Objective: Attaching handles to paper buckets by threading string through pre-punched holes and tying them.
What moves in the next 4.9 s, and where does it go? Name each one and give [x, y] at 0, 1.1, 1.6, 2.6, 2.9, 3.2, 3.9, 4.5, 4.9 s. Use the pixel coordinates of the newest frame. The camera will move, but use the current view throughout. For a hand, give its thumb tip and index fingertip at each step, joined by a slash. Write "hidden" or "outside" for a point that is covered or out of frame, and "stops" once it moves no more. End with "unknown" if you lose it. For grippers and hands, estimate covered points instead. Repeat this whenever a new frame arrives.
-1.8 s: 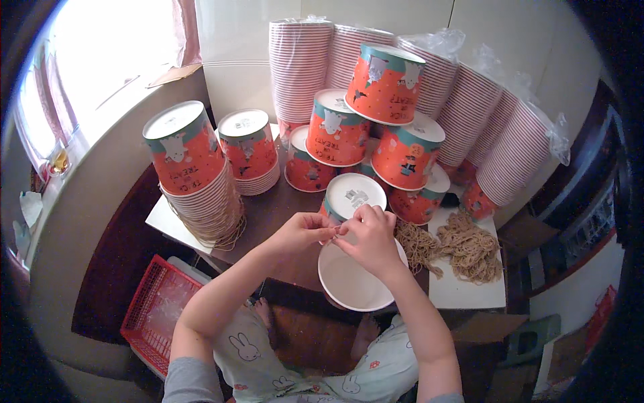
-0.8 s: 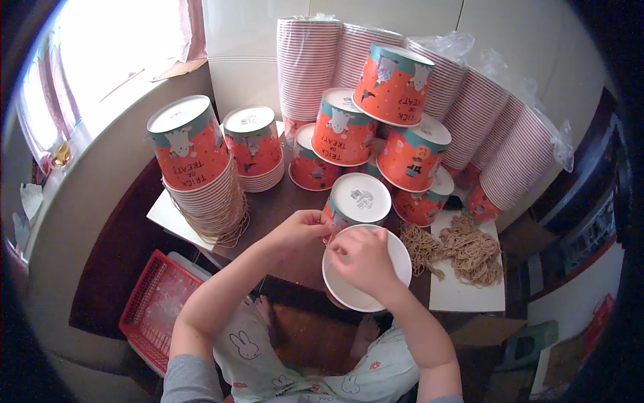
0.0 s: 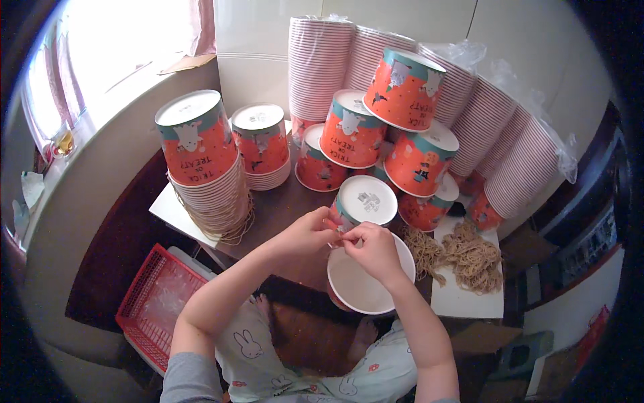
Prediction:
piece of brown twine: [341, 238] [339, 237] [327, 224] [350, 231] [349, 232] [350, 234] stops
left hand: [339, 234]/[339, 224] [333, 239]/[333, 232] [301, 205]/[300, 200] [322, 237]/[323, 228] [323, 243]/[323, 237] [326, 231]/[328, 226] [334, 236]/[334, 235] stops

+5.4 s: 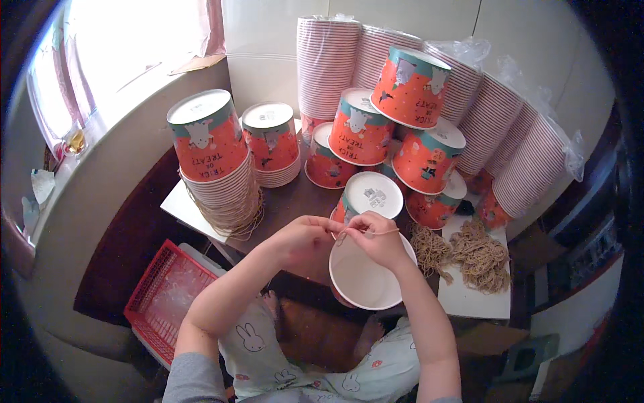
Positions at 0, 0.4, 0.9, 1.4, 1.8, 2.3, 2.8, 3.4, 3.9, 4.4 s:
piece of brown twine: [358, 231] [358, 230] [358, 227] [358, 229] [354, 231] [353, 224] [348, 226] [345, 227] [346, 225] [346, 217]
left hand: [334, 233]/[343, 231] [343, 232]/[344, 224] [339, 236]/[340, 230] [343, 228]/[340, 229] [332, 215]/[329, 215] [340, 233]/[341, 226] [341, 225]/[340, 228] [337, 228]/[338, 226] [343, 226]/[342, 220] [340, 223]/[335, 218]
right hand: [349, 231]/[351, 228] [349, 230]/[351, 228] [350, 228]/[351, 226] [349, 231]/[350, 230] [348, 233]/[349, 233] [353, 223]/[353, 224] [350, 227]/[351, 228] [358, 216]/[357, 218] [355, 204]/[350, 201] [350, 197]/[346, 195]

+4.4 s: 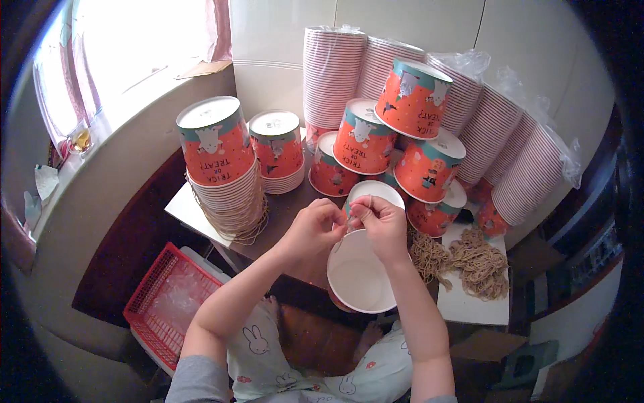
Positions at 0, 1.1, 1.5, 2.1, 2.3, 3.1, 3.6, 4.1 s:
orange paper bucket with white interior: [367, 273] [372, 275] [372, 276] [360, 290] [340, 292] [380, 273] [371, 272] [370, 273]
piece of brown twine: [349, 224] [365, 210] [365, 208] [377, 212] [402, 213] [372, 232] [348, 266] [343, 272]
left hand: [343, 229]/[338, 224] [338, 250]/[335, 245] [342, 250]/[337, 246] [339, 255]/[332, 245] [328, 257]/[325, 249] [363, 232]/[365, 226] [318, 263]/[320, 259] [322, 281]/[324, 278]
right hand: [353, 204]/[349, 202] [395, 179]/[389, 176] [394, 177]/[387, 174] [433, 172]/[420, 163] [491, 175]/[481, 162] [389, 238]/[385, 229] [354, 263]/[352, 260] [351, 266]/[349, 266]

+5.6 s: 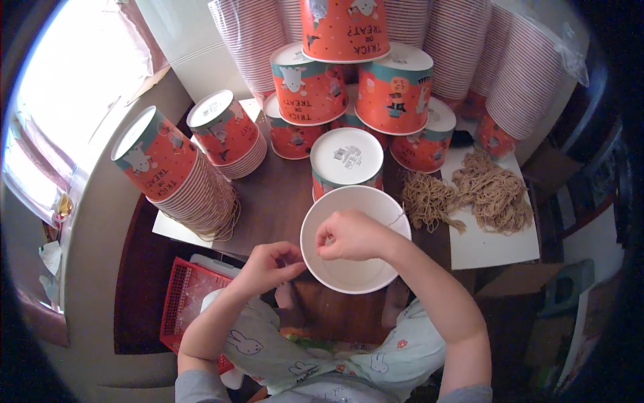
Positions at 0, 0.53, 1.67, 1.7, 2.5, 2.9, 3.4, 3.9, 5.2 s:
piece of brown twine: [327, 247] [314, 252] [318, 241] [318, 240] [321, 241] [325, 228] [319, 246] stops
left hand: [303, 265]/[303, 258] [276, 259]/[275, 259] [314, 236]/[319, 236] [314, 237]/[320, 237] [313, 233]/[317, 237] [305, 230]/[307, 233] [311, 248]/[310, 242] [304, 249]/[298, 242] [306, 251]/[306, 244]
right hand: [325, 253]/[324, 250] [337, 247]/[331, 231] [335, 244]/[327, 238] [335, 246]/[325, 237] [326, 241]/[329, 239] [322, 269]/[328, 267] [318, 256]/[321, 242] [325, 246]/[326, 240] [318, 249]/[322, 243]

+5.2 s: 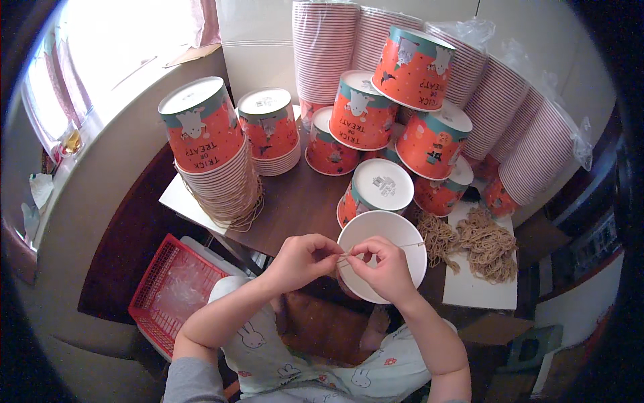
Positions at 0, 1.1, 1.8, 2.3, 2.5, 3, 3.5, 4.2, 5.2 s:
piece of brown twine: [350, 256] [377, 259] [373, 249] [370, 248] [368, 249] [370, 246] [370, 244] [370, 243] [373, 235]
left hand: [336, 258]/[335, 252] [341, 251]/[344, 253] [346, 255]/[346, 253] [338, 245]/[333, 247] [335, 240]/[330, 243] [344, 257]/[343, 245] [343, 251]/[342, 248] [343, 252]/[343, 247] [349, 253]/[348, 246]
right hand: [349, 258]/[351, 254] [344, 261]/[346, 253] [353, 250]/[355, 247] [349, 254]/[350, 252] [349, 256]/[350, 256] [355, 251]/[354, 250] [353, 251]/[352, 250] [355, 250]/[355, 251] [360, 242]/[359, 236]

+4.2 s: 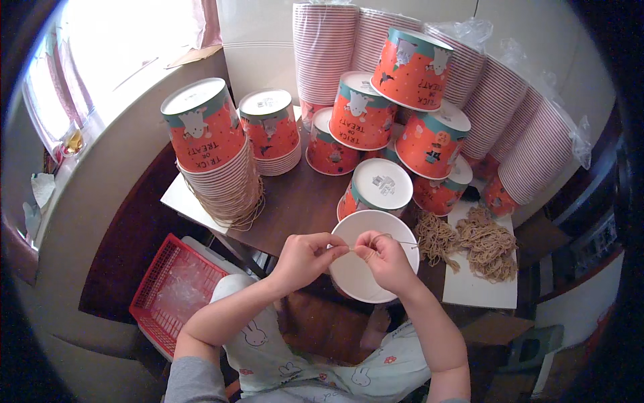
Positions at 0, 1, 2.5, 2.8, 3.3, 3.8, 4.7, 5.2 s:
piece of brown twine: [370, 242] [373, 233] [368, 246] [373, 246] [356, 249] [375, 241] [369, 237] [369, 237]
left hand: [344, 250]/[343, 246] [350, 251]/[348, 244] [333, 264]/[334, 256] [327, 262]/[328, 257] [328, 260]/[330, 255] [329, 258]/[330, 252] [324, 257]/[329, 248] [329, 258]/[326, 248]
right hand: [355, 248]/[355, 249] [360, 240]/[359, 235] [420, 201]/[406, 205] [438, 192]/[430, 199] [390, 224]/[375, 193] [340, 262]/[344, 257] [340, 249]/[337, 246] [337, 248]/[338, 246]

